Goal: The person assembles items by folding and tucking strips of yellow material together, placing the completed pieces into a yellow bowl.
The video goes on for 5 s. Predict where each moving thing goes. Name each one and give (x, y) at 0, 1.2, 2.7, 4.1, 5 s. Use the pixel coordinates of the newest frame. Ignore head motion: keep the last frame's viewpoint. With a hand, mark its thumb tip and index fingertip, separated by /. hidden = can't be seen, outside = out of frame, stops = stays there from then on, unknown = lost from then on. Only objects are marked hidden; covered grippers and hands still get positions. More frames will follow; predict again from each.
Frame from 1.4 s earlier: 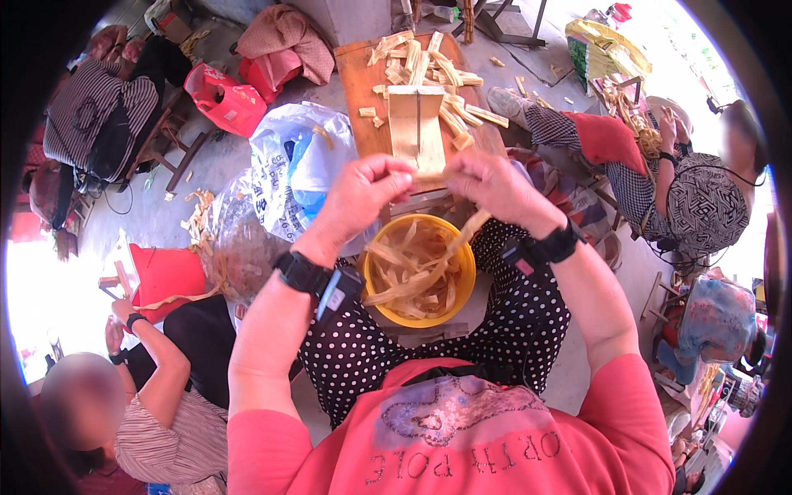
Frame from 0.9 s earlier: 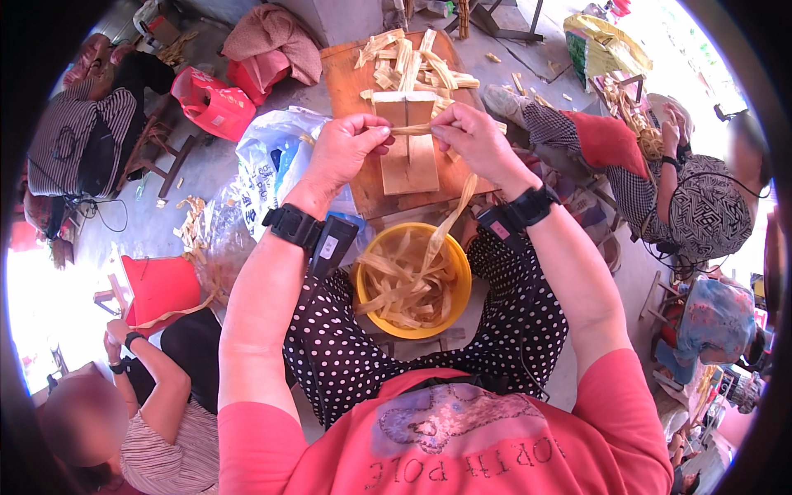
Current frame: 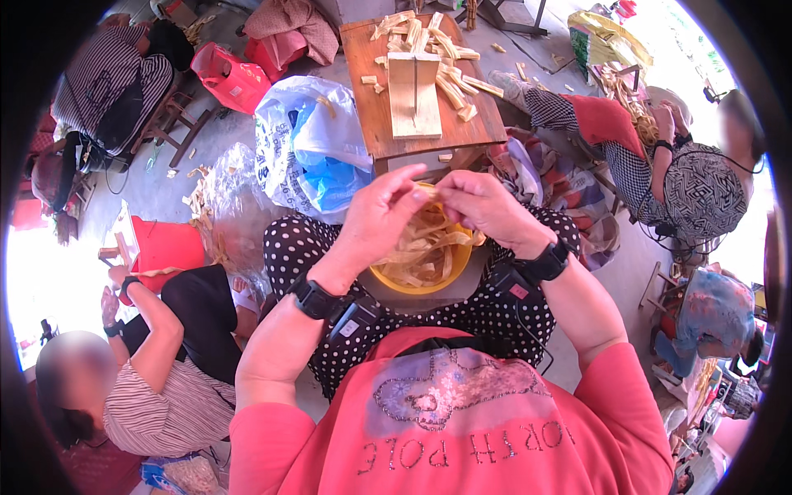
long yellow tofu skin strip: (452, 235) (440, 258) (428, 227) (440, 217) (460, 124)
left hand: (414, 194)/(416, 183) (424, 249)/(437, 233) (419, 227)/(426, 215) (410, 192)/(425, 165) (390, 74)/(395, 75)
right hand: (442, 197)/(438, 205) (429, 250)/(424, 277) (429, 222)/(440, 212) (428, 187)/(435, 204) (440, 75)/(440, 82)

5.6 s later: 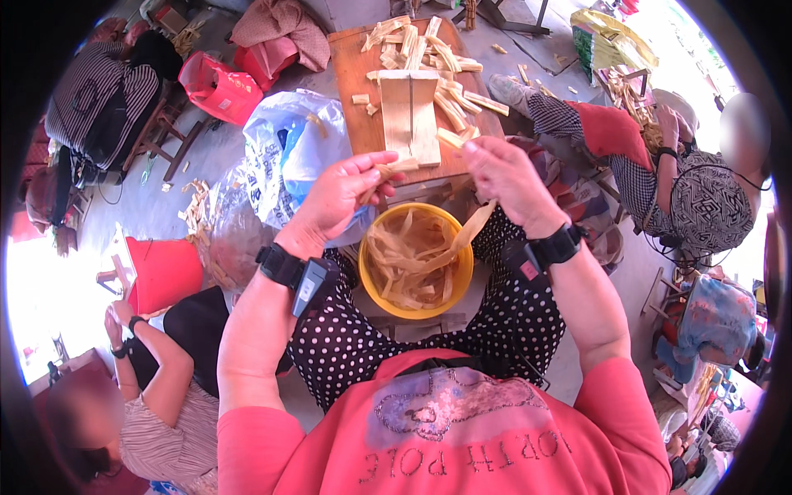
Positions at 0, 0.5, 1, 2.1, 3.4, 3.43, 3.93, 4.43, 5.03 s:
long yellow tofu skin strip: (475, 223) (461, 326) (468, 360) (438, 349) (433, 328) (433, 329) (428, 299) (426, 292) (444, 259)
yellow tofu skin knot: (387, 173) (403, 266) hidden hidden hidden hidden hidden hidden hidden
left hand: (380, 178)/(397, 165) (394, 286)/(401, 290) (421, 323)/(429, 311) (419, 369)/(437, 361) (418, 316)/(422, 301) (417, 313)/(419, 298) (358, 287)/(358, 259) (372, 284)/(394, 247) (387, 208)/(397, 201)
right hand: (460, 158)/(454, 167) (443, 266)/(442, 280) (464, 328)/(461, 334) (419, 345)/(413, 369) (423, 304)/(425, 305) (422, 301)/(422, 303) (428, 297)/(438, 289) (435, 279)/(443, 273) (427, 207)/(431, 208)

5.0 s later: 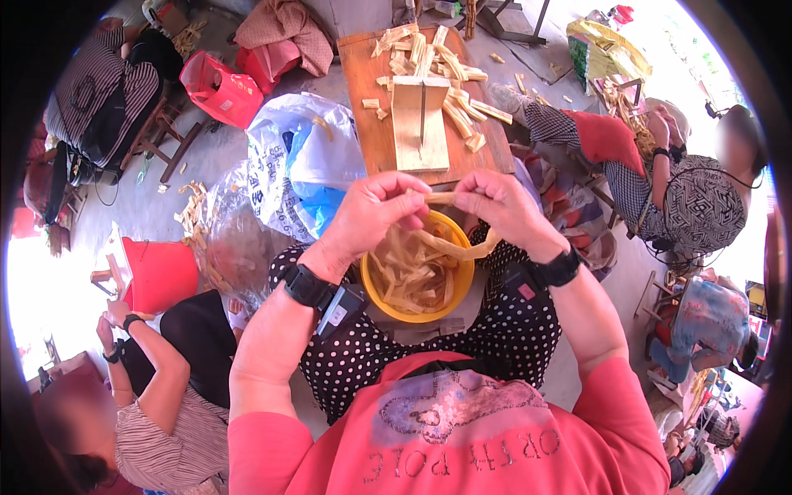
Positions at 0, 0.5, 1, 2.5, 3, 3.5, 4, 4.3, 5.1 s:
long yellow tofu skin strip: (470, 250) (482, 169) (499, 209) (468, 320) (446, 265) (452, 287) (452, 269) (483, 298) (475, 270)
left hand: (419, 201)/(428, 195) (405, 104)/(411, 103) (390, 146)/(407, 147) (454, 325)/(463, 319) (429, 289)/(439, 274) (440, 287)/(448, 274) (453, 276)/(451, 247) (426, 263)/(428, 252) (435, 236)/(441, 230)
right hand: (457, 202)/(458, 204) (454, 113)/(453, 113) (492, 146)/(489, 152) (457, 308)/(454, 340) (464, 261)/(449, 251) (459, 279)/(460, 277) (452, 262)/(458, 260) (465, 263)/(461, 267) (463, 240)/(465, 240)

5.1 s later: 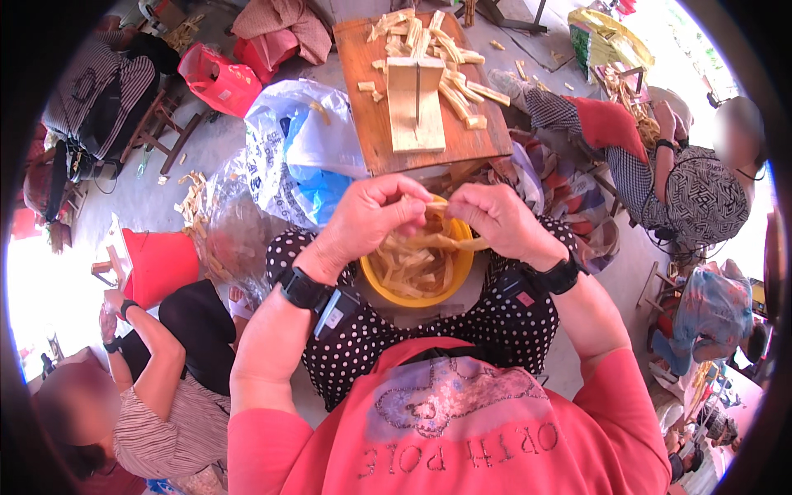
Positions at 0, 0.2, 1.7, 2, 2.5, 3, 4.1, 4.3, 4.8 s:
long yellow tofu skin strip: (464, 244) (471, 202) (462, 277) (478, 306) (465, 315) (451, 266) (440, 256) (435, 243) (433, 246)
left hand: (421, 209)/(428, 203) (402, 150)/(409, 149) (426, 249)/(423, 230) (415, 279)/(422, 272) (436, 308)/(448, 305) (442, 282)/(457, 273) (430, 265)/(440, 253) (428, 251)/(437, 241) (426, 237)/(426, 235)
right hand: (451, 214)/(454, 213) (448, 159)/(449, 162) (462, 255)/(469, 259) (481, 288)/(479, 291) (459, 287)/(456, 288) (432, 265)/(425, 287) (440, 260)/(451, 255) (436, 246)/(445, 240) (426, 230)/(432, 231)

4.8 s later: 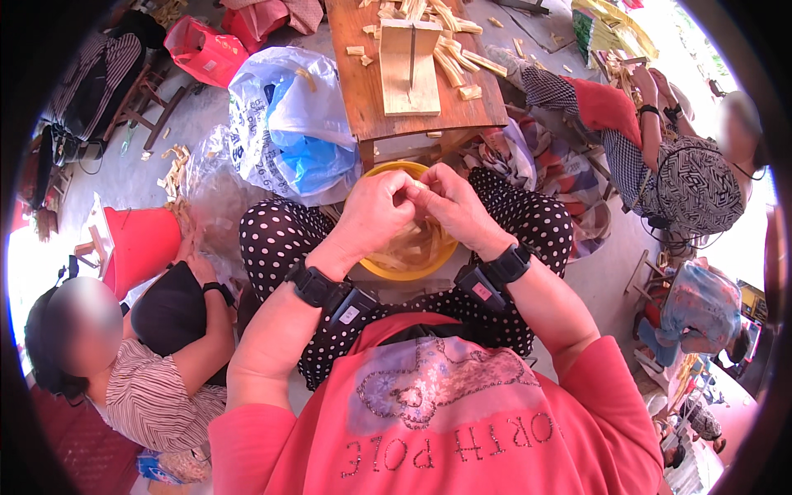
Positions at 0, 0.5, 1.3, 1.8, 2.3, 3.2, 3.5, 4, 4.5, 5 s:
long yellow tofu skin strip: (421, 213) (440, 222) (433, 191) (475, 136) (480, 111) (464, 230) (454, 262) (429, 232) (436, 197) (430, 213)
left hand: (413, 202)/(413, 201) (366, 188)/(356, 180) (364, 181)/(369, 172) (385, 72)/(391, 73) (386, 44)/(390, 45) (393, 222)/(403, 199) (436, 271)/(447, 258) (410, 239)/(435, 215) (429, 232)/(432, 196) (424, 241)/(441, 229)
right hand: (413, 194)/(420, 196) (426, 188)/(425, 196) (429, 174)/(435, 175) (444, 90)/(444, 83) (448, 51)/(450, 54) (472, 233)/(467, 234) (466, 273)/(460, 253) (438, 225)/(425, 264) (455, 181)/(435, 175) (448, 210)/(443, 211)

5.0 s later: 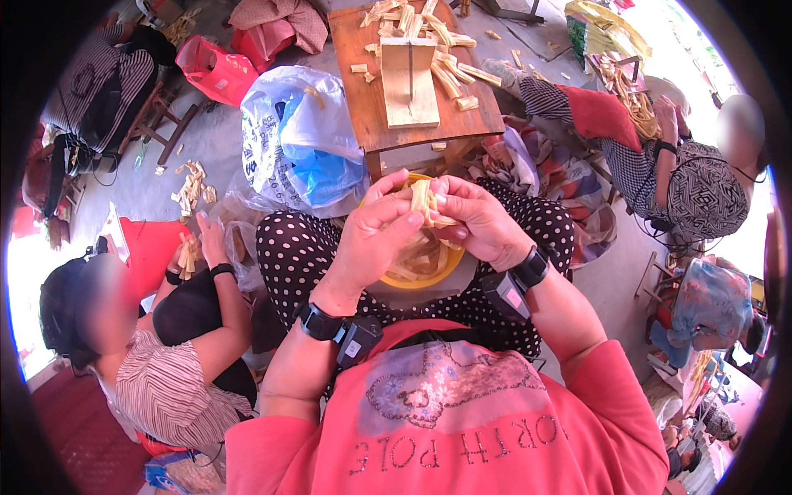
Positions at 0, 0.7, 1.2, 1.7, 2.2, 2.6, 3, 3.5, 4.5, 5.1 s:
long yellow tofu skin strip: (424, 204) (416, 181) (424, 196) (427, 188) (428, 160) (439, 150) (449, 139) (453, 108) (460, 136) (454, 213)
left hand: (419, 228)/(434, 218) (410, 196)/(403, 183) (411, 194)/(414, 184) (369, 179)/(371, 178) (403, 158)/(417, 144) (388, 133)/(401, 126) (399, 122)/(411, 114) (388, 57)/(394, 57) (395, 96)/(401, 98) (443, 204)/(443, 187)
right hand: (440, 202)/(436, 203) (428, 179)/(433, 177) (417, 186)/(429, 184) (434, 184)/(435, 190) (434, 163)/(434, 164) (443, 136)/(444, 136) (436, 116)/(436, 120) (434, 61)/(435, 62) (433, 95)/(431, 108) (442, 218)/(453, 215)

